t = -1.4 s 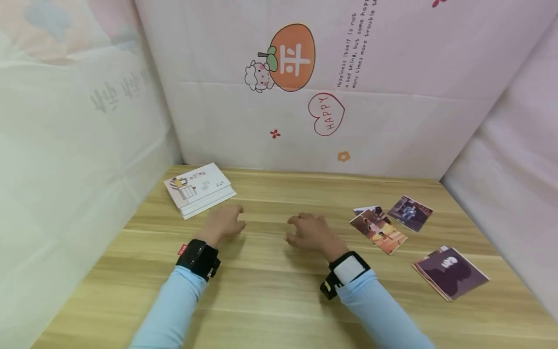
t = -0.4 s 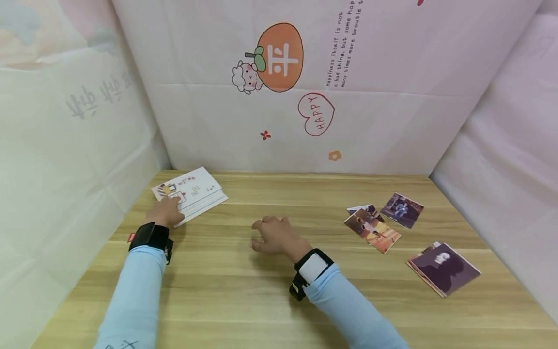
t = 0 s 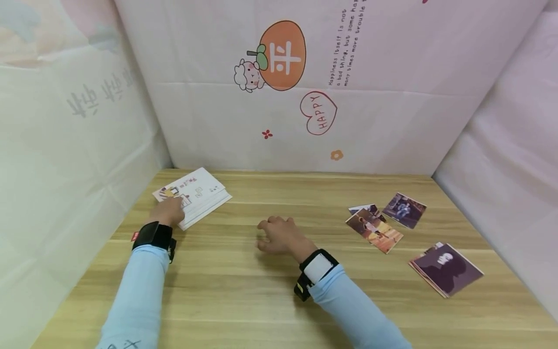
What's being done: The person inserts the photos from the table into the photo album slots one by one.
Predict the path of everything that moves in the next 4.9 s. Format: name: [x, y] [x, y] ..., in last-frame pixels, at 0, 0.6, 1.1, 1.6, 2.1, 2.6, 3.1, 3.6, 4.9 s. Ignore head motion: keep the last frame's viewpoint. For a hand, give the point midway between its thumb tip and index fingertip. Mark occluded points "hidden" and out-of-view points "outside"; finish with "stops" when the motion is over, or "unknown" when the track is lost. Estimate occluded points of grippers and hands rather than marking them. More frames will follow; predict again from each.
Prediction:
white illustrated photo album: [193, 197] [192, 199] [193, 199] [197, 198] [199, 197] [211, 192] [246, 206] [275, 230] [305, 253]
left hand: [185, 208] [179, 206] [183, 212] [192, 206] [190, 201] [193, 193] [229, 209] [262, 236] [289, 262]
right hand: [262, 235] [266, 235] [266, 237] [267, 238] [268, 237] [281, 232] [302, 233] [320, 234] [332, 239]

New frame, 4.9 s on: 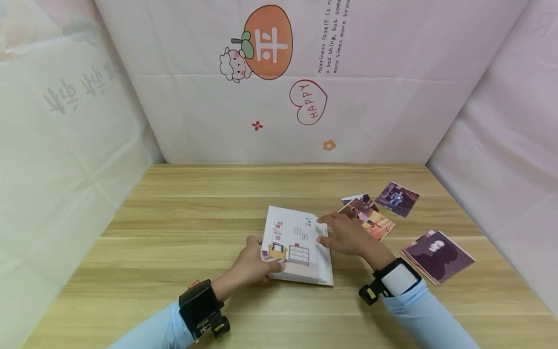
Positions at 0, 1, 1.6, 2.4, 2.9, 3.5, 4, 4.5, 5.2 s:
white illustrated photo album: [296, 244] [299, 249] [297, 250] [297, 250] [297, 249] [296, 247] [297, 249] [295, 251] [283, 246]
left hand: [280, 254] [285, 255] [294, 281] [291, 276] [319, 277] [328, 280] [307, 261] [279, 246] [234, 230]

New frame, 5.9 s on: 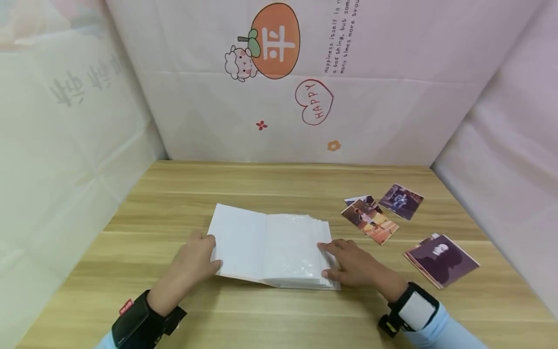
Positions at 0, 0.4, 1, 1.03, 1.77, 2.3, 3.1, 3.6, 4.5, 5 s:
left hand: [221, 256] [227, 263] [232, 267] [233, 267] [274, 272] [288, 282] [289, 278] stops
right hand: [326, 259] [328, 259] [328, 258] [328, 258] [328, 259] [328, 258] [329, 257] [359, 231] [380, 223] [380, 220]

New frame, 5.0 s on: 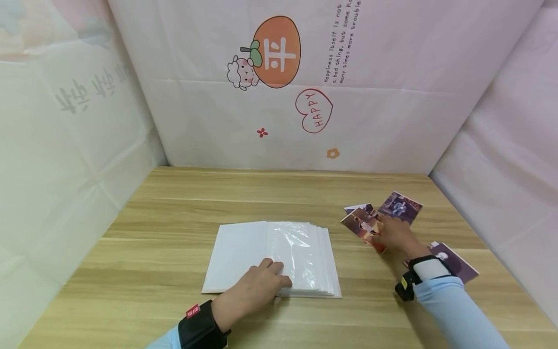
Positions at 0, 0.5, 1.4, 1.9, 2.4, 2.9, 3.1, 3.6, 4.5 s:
orange-toned photo of a runner: [369, 229] [370, 227] [370, 226] [355, 213] [329, 204] [317, 196] [315, 193] [301, 192] [294, 204]
right hand: [379, 228] [387, 217] [389, 215] [376, 206] [351, 201] [337, 198] [333, 199] [317, 201] [314, 201]

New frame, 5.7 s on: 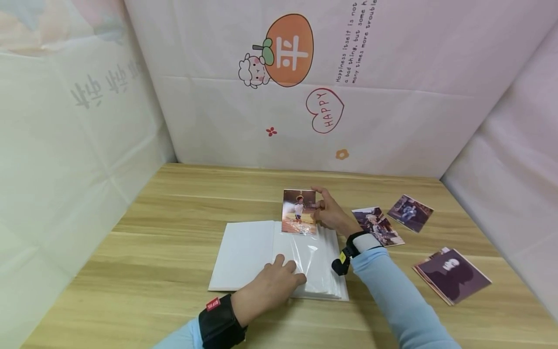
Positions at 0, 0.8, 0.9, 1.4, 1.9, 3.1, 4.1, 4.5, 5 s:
orange-toned photo of a runner: [299, 211] [300, 219] [299, 221] [298, 226] [296, 234] [293, 248] [292, 253] stops
right hand: [319, 201] [317, 208] [316, 208] [317, 210] [312, 214] [309, 227] [307, 227] [313, 233] [328, 257]

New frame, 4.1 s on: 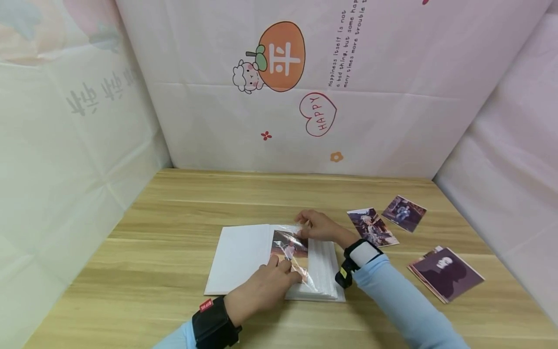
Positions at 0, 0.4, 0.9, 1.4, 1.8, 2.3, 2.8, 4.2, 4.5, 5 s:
left hand: [297, 283] [297, 283] [298, 285] [298, 285] [299, 287] [299, 281] [318, 286] [264, 256] [246, 259] [234, 265]
right hand: [303, 228] [309, 234] [324, 258] [327, 271] stops

